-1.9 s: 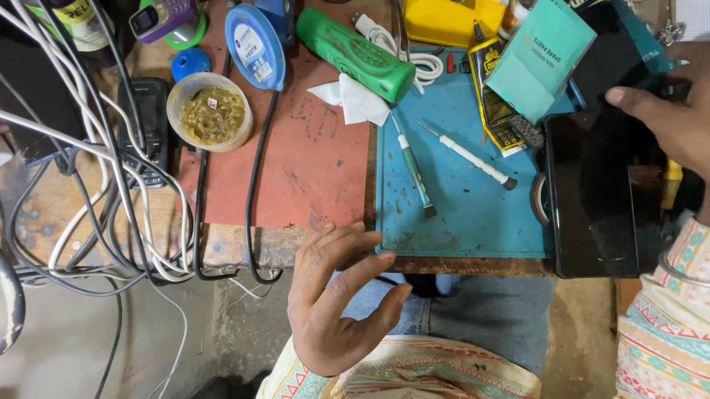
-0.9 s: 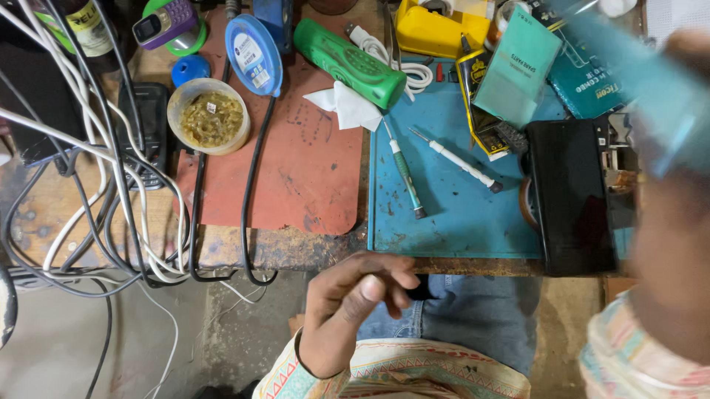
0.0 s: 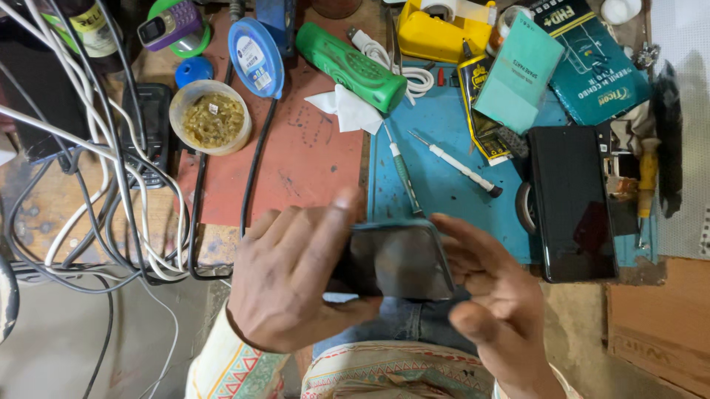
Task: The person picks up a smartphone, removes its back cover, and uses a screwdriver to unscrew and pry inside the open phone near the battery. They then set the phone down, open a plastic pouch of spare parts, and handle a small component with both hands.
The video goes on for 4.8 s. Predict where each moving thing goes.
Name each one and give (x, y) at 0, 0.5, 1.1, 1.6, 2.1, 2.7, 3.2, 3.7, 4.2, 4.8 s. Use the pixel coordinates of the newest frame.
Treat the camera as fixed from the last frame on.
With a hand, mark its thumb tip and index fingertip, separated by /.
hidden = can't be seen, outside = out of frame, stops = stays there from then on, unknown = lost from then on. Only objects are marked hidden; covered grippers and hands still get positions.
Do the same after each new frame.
smartphone: (383, 262) (318, 213) (295, 182) (309, 160) (307, 163) (308, 164) (296, 171) (306, 173) (320, 172) (345, 190)
teal phone back cover: (329, 230) (319, 213) hidden hidden hidden hidden hidden hidden hidden hidden
left hand: (368, 300)/(347, 188) (302, 230)/(287, 166) (330, 197)/(264, 147) (356, 181)/(258, 128) (350, 181)/(259, 133) (352, 179)/(259, 128) (327, 183)/(269, 136) (335, 184)/(279, 135) (360, 187)/(284, 121) (373, 216)/(312, 127)
right hand: (433, 291)/(434, 230) (367, 266)/(387, 236) (389, 248)/(397, 206) (377, 233)/(375, 188) (380, 223)/(372, 205) (386, 227)/(378, 208) (348, 155)/(354, 148) (370, 228)/(368, 205) (375, 235)/(374, 202) (385, 171)/(401, 118)

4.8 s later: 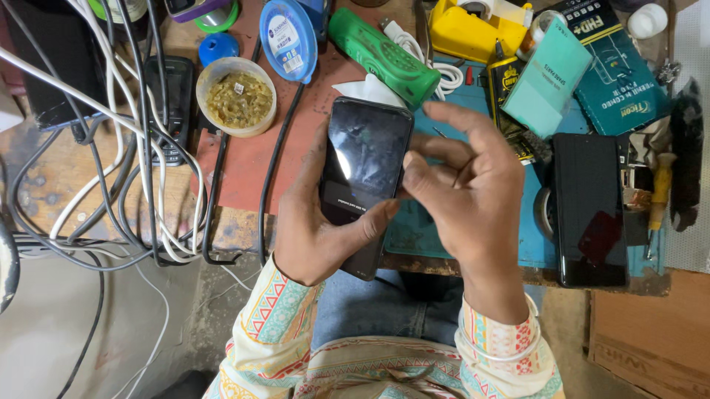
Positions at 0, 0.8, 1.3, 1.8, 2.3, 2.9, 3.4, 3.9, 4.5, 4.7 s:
smartphone: (362, 183) (393, 200) (391, 242) (349, 174) (357, 175) (390, 220) (381, 211) (383, 212) (389, 216) (389, 216)
left hand: (393, 211)/(335, 116) (382, 265)/(388, 143) (361, 289)/(408, 182) (372, 182)/(315, 131) (396, 201)/(327, 109) (413, 249)/(376, 145) (405, 250)/(352, 134) (410, 252)/(356, 139) (404, 257)/(361, 135) (404, 255)/(366, 135)
right hand: (406, 166)/(426, 114) (464, 199)/(451, 165) (454, 208)/(441, 191) (432, 258)/(453, 221) (396, 253)/(420, 200) (446, 186)/(460, 136) (419, 220)/(433, 152) (417, 214)/(437, 144) (425, 220)/(440, 145) (426, 219)/(438, 144)

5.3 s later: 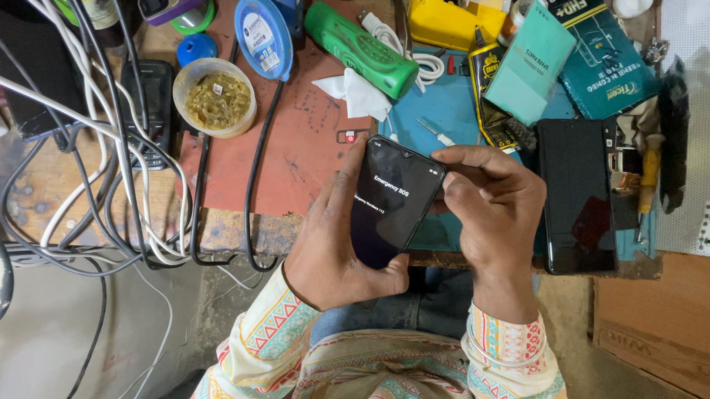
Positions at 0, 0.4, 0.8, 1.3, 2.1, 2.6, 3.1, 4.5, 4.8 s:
smartphone: (388, 205) (383, 239) (385, 308) (333, 165) (329, 162) (328, 161) (327, 162) (326, 157) (306, 165)
teal phone back cover: hidden hidden hidden hidden (356, 159) (356, 161) (363, 157) (357, 152) (342, 153)
left hand: (396, 260)/(355, 135) (359, 293)/(376, 161) (330, 361)/(409, 233) (373, 200)/(300, 88) (363, 198)/(278, 102) (362, 198)/(273, 100) (369, 193)/(275, 99) (368, 176)/(274, 95) (321, 186)/(299, 99)
right hand: (446, 180)/(443, 155) (450, 235)/(426, 190) (441, 280)/(421, 251) (406, 252)/(394, 202) (370, 264)/(368, 214) (372, 260)/(373, 217) (389, 238)/(383, 205) (401, 207)/(381, 187) (401, 204)/(385, 185)

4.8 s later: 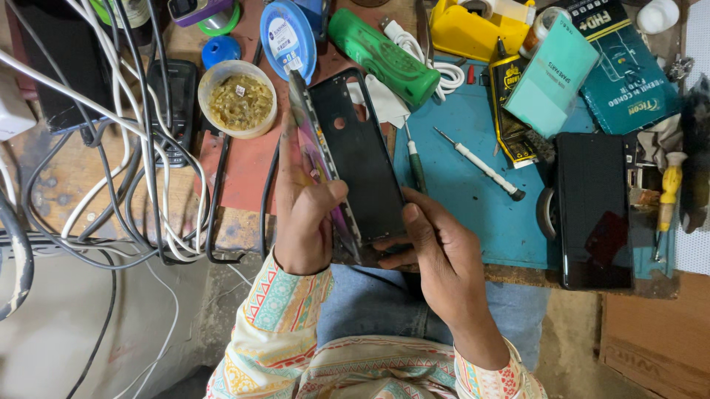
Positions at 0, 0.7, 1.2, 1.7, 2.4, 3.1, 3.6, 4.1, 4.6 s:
smartphone: (322, 168) (283, 191) (280, 193) (272, 192) (255, 237) (294, 180) (292, 182) (288, 185) (294, 186)
teal phone back cover: (357, 157) (361, 157) (367, 156) (372, 155) (341, 167) stops
green screwdriver: (416, 166) (416, 166) (416, 166) (416, 166) (416, 166) (433, 169) (468, 196) (441, 209) (426, 207)
left hand: (336, 190)/(318, 103) (249, 203)/(285, 153) (252, 217)/(292, 128) (240, 219)/(272, 126) (221, 266)/(258, 179) (267, 214)/(286, 126) (254, 214)/(292, 132) (245, 217)/(286, 136) (239, 219)/(289, 136)
right hand: (413, 210)/(397, 191) (414, 206)/(410, 180) (431, 201)/(422, 179) (436, 201)/(428, 179) (405, 193)/(415, 177) (458, 194)/(476, 186) (512, 209)/(559, 179) (492, 212)/(557, 169) (465, 205)/(504, 147)

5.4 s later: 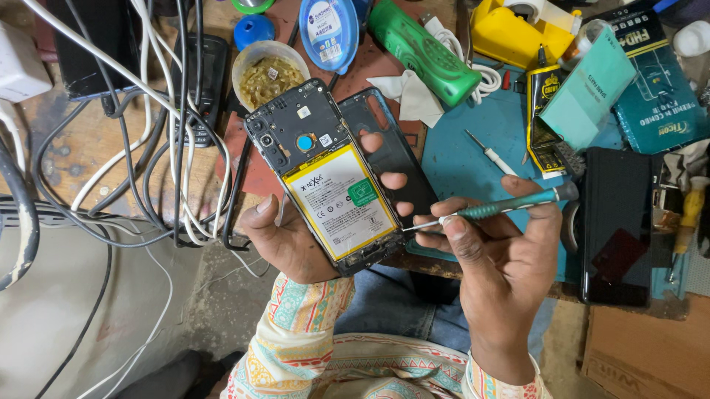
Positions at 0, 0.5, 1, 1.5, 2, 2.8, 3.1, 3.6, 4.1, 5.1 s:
green screwdriver: (494, 208) (487, 212) (486, 212) (457, 234) (410, 234) (425, 283) (435, 289) (430, 326) (482, 353) hidden
strip of clear tape: hidden hidden hidden hidden hidden (377, 257) (384, 260) (383, 283) (423, 305) hidden
left hand: (258, 196)/(342, 134) (260, 198)/(350, 138) (259, 194)/(347, 140) (263, 182)/(340, 136) (276, 181)/(349, 132) (328, 193)/(377, 139) (330, 194)/(377, 139) (336, 195)/(366, 135) (294, 192)/(366, 142) (274, 196)/(360, 144)
right hand: (455, 220)/(505, 180) (447, 220)/(499, 186) (443, 223)/(493, 193) (422, 255)/(461, 205) (393, 241)/(401, 208) (412, 270)/(408, 261) (416, 284)/(408, 269) (411, 304)/(410, 295) (447, 333)/(451, 323) (469, 265)/(459, 260)

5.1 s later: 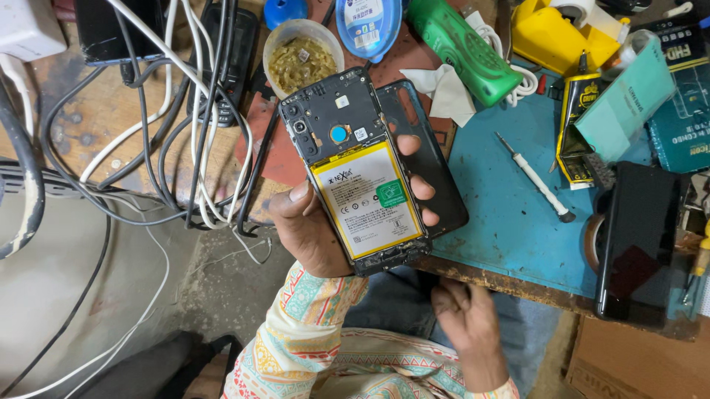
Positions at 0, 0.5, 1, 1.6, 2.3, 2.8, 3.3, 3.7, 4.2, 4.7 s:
smartphone: (355, 172) (356, 172) (358, 171) (335, 162) (324, 159) (321, 158) (320, 158) (320, 158) (320, 158) (314, 160)
green screwdriver: hidden hidden hidden (536, 298) (492, 217) (485, 211) (473, 216) (463, 209) (471, 196) (471, 202)
left hand: (294, 185)/(385, 138) (291, 184)/(382, 137) (286, 168)/(381, 133) (266, 163)/(345, 117) (263, 162)/(333, 113) (258, 165)/(330, 113) (258, 165)/(328, 113) (257, 165)/(327, 110) (255, 163)/(323, 108) (250, 171)/(321, 110)
right hand: (471, 269)/(461, 263) (507, 238)/(484, 215) (484, 256)/(466, 244) (503, 303)/(620, 300) (469, 224)/(559, 228) (468, 219)/(567, 213) (451, 226)/(545, 212) (444, 225)/(537, 203) (461, 209)/(540, 183) (446, 215)/(541, 190)

